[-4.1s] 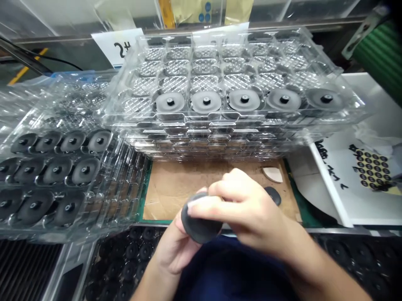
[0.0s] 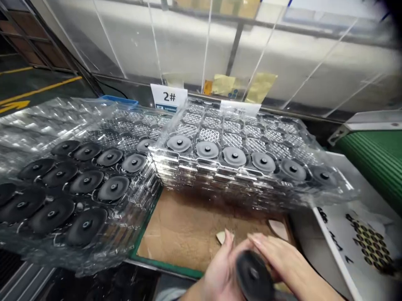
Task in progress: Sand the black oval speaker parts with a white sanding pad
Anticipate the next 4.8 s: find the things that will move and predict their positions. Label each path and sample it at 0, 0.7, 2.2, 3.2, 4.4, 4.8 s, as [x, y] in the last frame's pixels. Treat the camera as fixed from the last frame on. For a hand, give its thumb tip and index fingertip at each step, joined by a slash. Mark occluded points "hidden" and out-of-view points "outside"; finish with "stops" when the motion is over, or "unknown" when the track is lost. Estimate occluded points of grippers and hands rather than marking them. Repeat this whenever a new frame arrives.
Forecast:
black oval speaker part: [254, 275] [200, 246] [228, 254] [240, 268] [231, 267] [235, 251]
white wedge-shaped sanding pad: [221, 237] hidden [253, 275] [263, 240] [258, 285] [257, 254]
left hand: [224, 226]/[257, 235] [188, 232]/[200, 218] [230, 260]/[215, 229] [232, 265]/[227, 237] [239, 285]/[221, 241] [244, 275]/[217, 234]

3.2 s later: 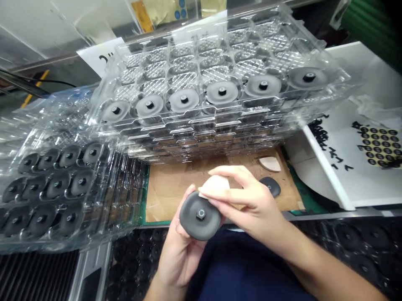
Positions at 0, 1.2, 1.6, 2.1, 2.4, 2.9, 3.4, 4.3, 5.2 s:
black oval speaker part: [200, 216] [182, 220] [186, 205] [185, 202] [185, 204] [184, 192] [189, 197] [186, 198] [203, 213]
white wedge-shaped sanding pad: [214, 186] [206, 228] [210, 200] [210, 200] [210, 201] [224, 212] [203, 197] [216, 210] [219, 201]
left hand: [187, 217]/[189, 192] [190, 232]/[172, 200] [192, 224]/[169, 195] [191, 220]/[167, 194] [194, 219]/[168, 194] [174, 194]/[177, 183] [189, 204]/[179, 185] [186, 208]/[176, 186] [191, 226]/[199, 190]
right hand: [220, 208]/[204, 204] [209, 230]/[194, 225] [205, 218]/[196, 209] [205, 217]/[195, 207] [202, 219]/[194, 208] [220, 193]/[216, 205] [209, 198]/[202, 194] [217, 201]/[213, 204] [224, 204]/[211, 204]

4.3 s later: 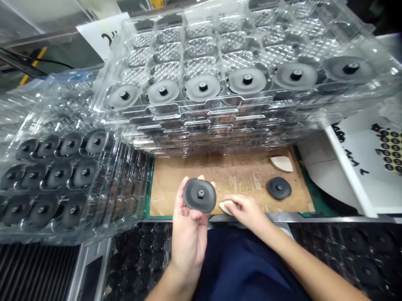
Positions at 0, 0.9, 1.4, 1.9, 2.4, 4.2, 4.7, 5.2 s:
black oval speaker part: [200, 195] [222, 213] [213, 202] [206, 193] [208, 201] [240, 240] [241, 227] [241, 230]
white wedge-shaped sanding pad: [225, 207] [237, 201] [199, 207] [231, 201] [218, 217] [231, 201] [227, 203] [220, 200]
left hand: [202, 206]/[187, 181] [212, 228]/[213, 186] unknown
right hand: [227, 198]/[222, 200] [247, 205]/[231, 204] [227, 201]/[209, 204] [230, 204]/[225, 195] [214, 205]/[198, 202] [238, 195]/[228, 195] [250, 213]/[224, 221] [256, 191]/[227, 201]

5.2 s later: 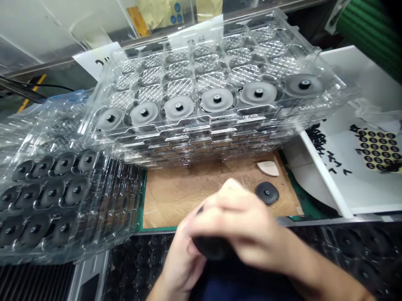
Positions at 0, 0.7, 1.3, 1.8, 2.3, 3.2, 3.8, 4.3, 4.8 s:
black oval speaker part: [212, 241] [204, 209] [205, 229] [190, 236] [184, 224] [210, 246] [317, 292] outside outside
white wedge-shaped sanding pad: [202, 212] [193, 208] [215, 211] [212, 191] [216, 193] [214, 188] stops
left hand: [204, 238]/[210, 197] [197, 209]/[196, 187] [194, 234]/[204, 198] [186, 234]/[205, 210] [196, 241]/[166, 193] [221, 273]/[199, 194] [286, 285]/[271, 226] unknown
right hand: [221, 204]/[197, 214] [209, 208]/[194, 203] [222, 217]/[206, 219] [209, 197]/[195, 202] [219, 195]/[213, 189] [222, 259]/[221, 258] [305, 279]/[280, 258] outside outside

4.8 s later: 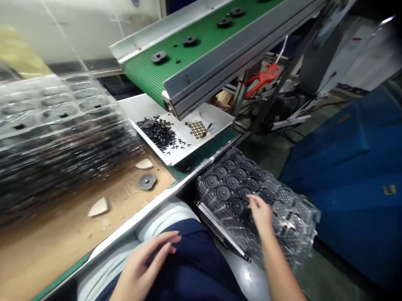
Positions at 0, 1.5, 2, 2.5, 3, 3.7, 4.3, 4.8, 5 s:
black oval speaker part: [160, 57] [143, 56] hidden outside [25, 278] [25, 230] [36, 218] [27, 240] [24, 231]
white wedge-shaped sanding pad: [99, 207] [99, 207] [99, 207] [99, 207] [99, 207] [56, 202] [53, 203] [85, 205] [94, 206]
right hand: [244, 200]/[246, 195] [130, 54]/[129, 32] unknown

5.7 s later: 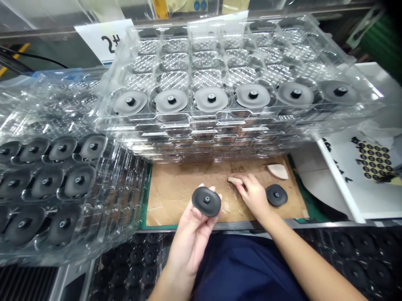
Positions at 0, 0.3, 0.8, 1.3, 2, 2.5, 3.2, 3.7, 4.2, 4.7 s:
black oval speaker part: [207, 201] [206, 201] [212, 208] [225, 207] [232, 208] [224, 199] [219, 210] [236, 216] [245, 230] [235, 218]
white wedge-shaped sanding pad: [234, 180] [224, 182] [223, 225] [235, 228] [254, 224] [257, 233] [237, 231] [263, 216] [247, 207] [241, 202]
left hand: [198, 204]/[199, 185] [200, 208]/[200, 187] [217, 214]/[208, 188] [227, 208]/[225, 188] [234, 206]/[227, 187] [227, 204]/[220, 181] [235, 219]/[217, 188] [247, 229]/[227, 189] [253, 225]/[242, 196] [218, 222]/[234, 196]
right hand: [234, 179]/[232, 177] [226, 180]/[217, 173] [216, 225]/[201, 225] [250, 228]/[226, 224] [251, 222]/[235, 221] [253, 226]/[244, 225] [229, 215]/[213, 216] [265, 215]/[249, 210] [257, 208]/[235, 217] [240, 204]/[235, 198]

